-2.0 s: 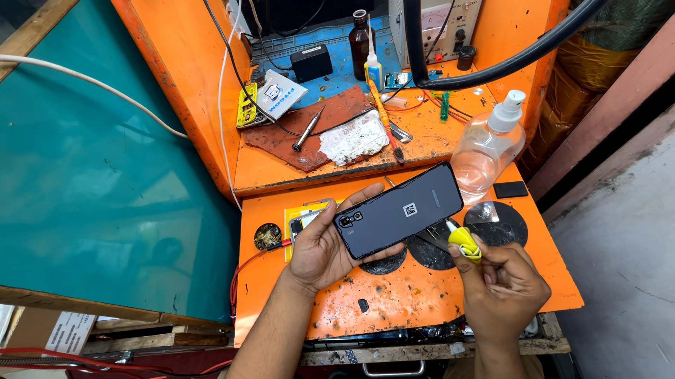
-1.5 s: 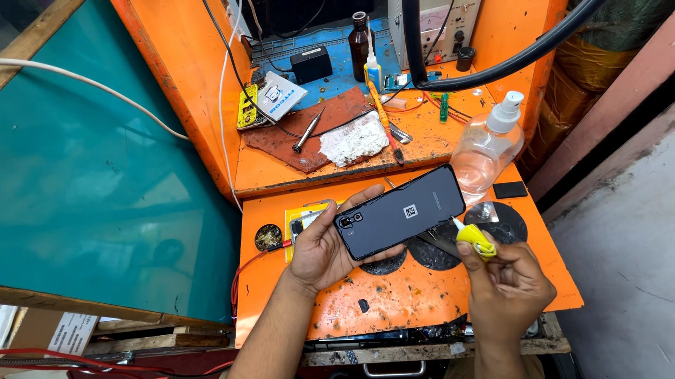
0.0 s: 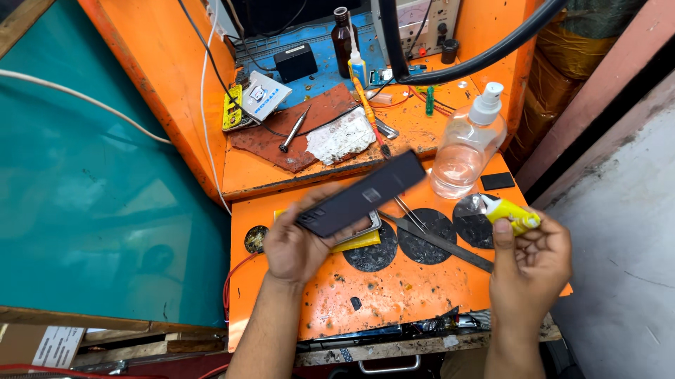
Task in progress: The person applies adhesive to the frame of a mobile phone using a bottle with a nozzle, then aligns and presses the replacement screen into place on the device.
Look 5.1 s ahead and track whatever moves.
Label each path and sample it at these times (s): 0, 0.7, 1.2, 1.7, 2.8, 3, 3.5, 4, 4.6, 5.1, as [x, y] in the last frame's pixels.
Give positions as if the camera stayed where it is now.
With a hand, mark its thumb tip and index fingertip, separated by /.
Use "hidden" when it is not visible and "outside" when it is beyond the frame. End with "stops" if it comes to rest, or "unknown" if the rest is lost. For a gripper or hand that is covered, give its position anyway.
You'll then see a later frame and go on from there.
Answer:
cream phone back cover with dark inner side: [361, 197] [370, 266] [364, 253] [412, 225] [312, 217] [318, 223] [321, 223] stops
yellow glue tube with white nozzle: [510, 215] [493, 214] stops
left hand: [290, 205]/[337, 189] [304, 251]/[332, 253] [319, 250]/[337, 198] [338, 250]/[386, 238] [319, 241]/[309, 185] [320, 249]/[313, 198] [326, 246]/[315, 198] [329, 247]/[318, 199] [330, 252]/[319, 202] [331, 252]/[320, 205]
right hand: [499, 221]/[517, 219] [452, 274]/[469, 222] [397, 274]/[399, 231] [385, 211]/[383, 185] [339, 247]/[321, 190] [349, 243]/[339, 194] [354, 241]/[339, 202] [352, 232]/[340, 207] [356, 225]/[343, 208] [364, 353]/[369, 340]

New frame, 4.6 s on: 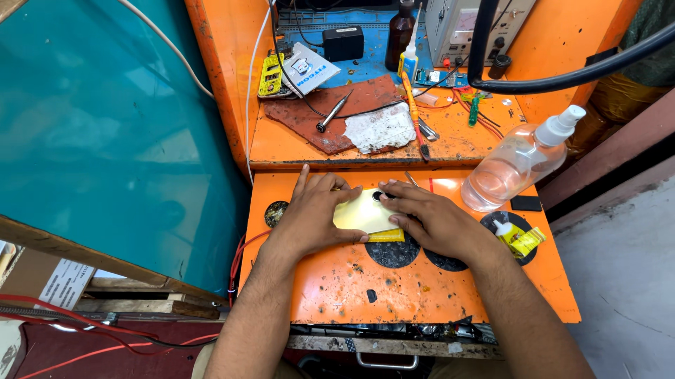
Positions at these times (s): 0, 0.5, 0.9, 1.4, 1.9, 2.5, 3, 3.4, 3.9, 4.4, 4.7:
wooden drawer with metal handle: [386, 345] [386, 345] [384, 346] [382, 367] stops
right hand: [394, 221]/[383, 202] [388, 346]/[394, 335] [369, 358]/[374, 335] [346, 369]/[365, 354] [311, 329]/[343, 363] [336, 327]/[360, 367] outside/[326, 341] [284, 377]/[318, 343] [318, 334]/outside [305, 347]/outside [308, 333]/[342, 370]

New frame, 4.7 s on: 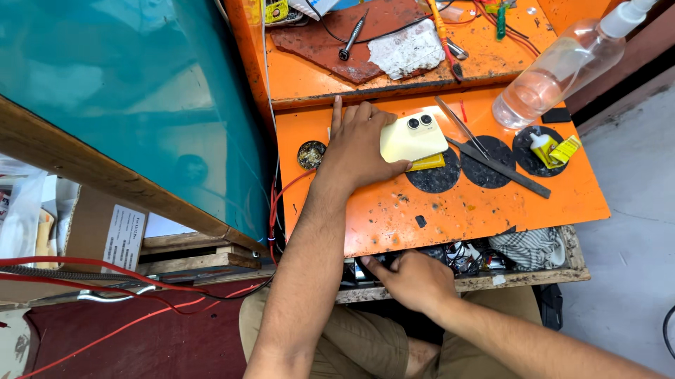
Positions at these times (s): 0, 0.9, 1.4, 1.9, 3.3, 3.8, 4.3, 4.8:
cream phone back cover with dark inner side: [399, 140] [400, 143] [399, 143] [404, 146] [405, 145] [405, 149] [407, 159] [405, 159]
wooden drawer with metal handle: [427, 288] [427, 288] [427, 288] [435, 292] [442, 283] [441, 256] [440, 247] [440, 247]
left hand: [406, 170]/[393, 120] [407, 171]/[392, 121] [406, 171]/[392, 121] [408, 174]/[396, 124] [408, 172]/[396, 123] [408, 178]/[398, 127] [409, 188]/[406, 136] [407, 192]/[413, 133]
right hand: [363, 265]/[401, 294] [365, 276]/[402, 302] [405, 292]/[424, 292] [430, 290]/[451, 281] [462, 285]/[477, 251] [456, 247]/[464, 239] [467, 174]/[477, 151] [439, 186]/[451, 173]

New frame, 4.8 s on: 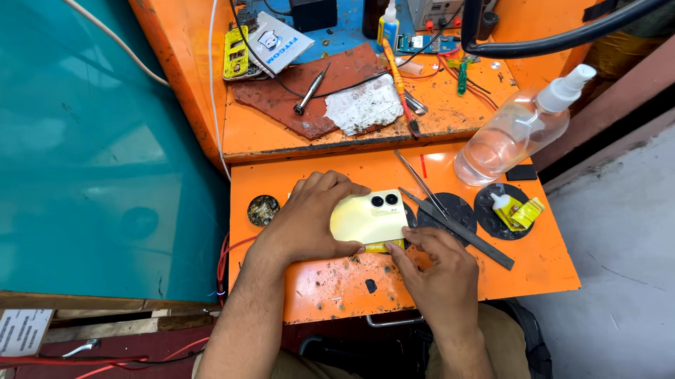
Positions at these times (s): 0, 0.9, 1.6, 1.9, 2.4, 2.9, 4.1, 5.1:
cream phone back cover with dark inner side: [356, 219] [355, 216] [347, 211] [348, 208] [346, 205] [347, 206] [357, 213] [366, 219]
left hand: [357, 255]/[364, 192] [356, 251]/[363, 190] [357, 230]/[345, 161] [339, 184]/[340, 168] [335, 182]/[332, 163] [314, 190]/[319, 166] [301, 191]/[311, 165] [316, 195]/[320, 174]
right hand: [391, 249]/[405, 234] [382, 229]/[388, 192] [359, 228]/[372, 187] [349, 232]/[369, 182] [343, 233]/[360, 181] [335, 228]/[346, 192] [313, 228]/[356, 196] [320, 237]/[348, 192]

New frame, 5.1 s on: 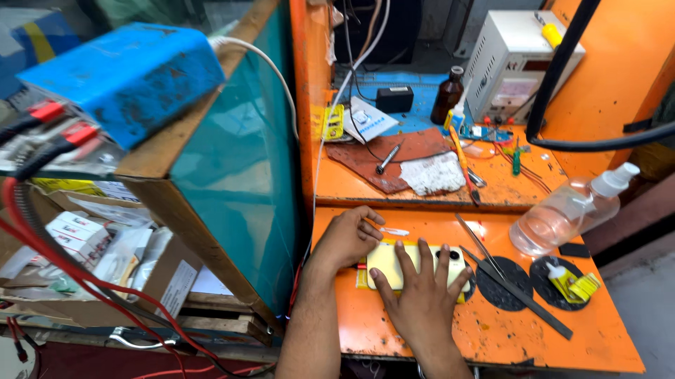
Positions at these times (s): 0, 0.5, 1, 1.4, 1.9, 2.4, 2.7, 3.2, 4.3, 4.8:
phone body frame: hidden hidden hidden hidden hidden [412, 278] [407, 281] [421, 255] [427, 275] [430, 274]
left hand: [375, 242]/[380, 226] [384, 245]/[376, 228] [388, 248]/[384, 228] [393, 261]/[397, 238] [391, 262]/[394, 239] [392, 301]/[403, 252] [385, 307]/[405, 255] [401, 267]/[389, 254] [409, 298]/[406, 244] [413, 296]/[415, 244]
right hand: [376, 277]/[402, 243] [371, 286]/[398, 243] [405, 283]/[405, 254] [390, 296]/[403, 258] [400, 294]/[402, 263] [394, 304]/[405, 264] [421, 308]/[410, 270] [435, 271]/[448, 251] [444, 271]/[472, 260] [472, 271]/[477, 260]

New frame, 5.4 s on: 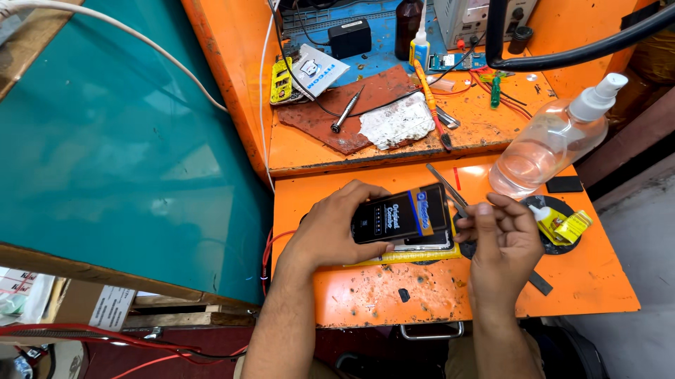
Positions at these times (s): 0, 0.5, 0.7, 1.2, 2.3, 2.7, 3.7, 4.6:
phone body frame: [406, 237] [392, 226] stops
black replacement screen with printed film: [399, 216] [340, 193] [338, 194] [349, 196] [350, 201] stops
left hand: [386, 251]/[382, 198] [343, 243]/[353, 181] [340, 245]/[350, 185] [344, 247]/[355, 185] [344, 251]/[357, 188] [343, 249]/[357, 189] [345, 251]/[359, 192] [347, 252]/[361, 191]
right hand: [480, 208]/[487, 198] [433, 218]/[443, 205] [411, 229]/[415, 216] [351, 232]/[355, 223] [353, 232]/[355, 219] [355, 231]/[357, 222] [356, 230]/[356, 221] [353, 236]/[353, 222]

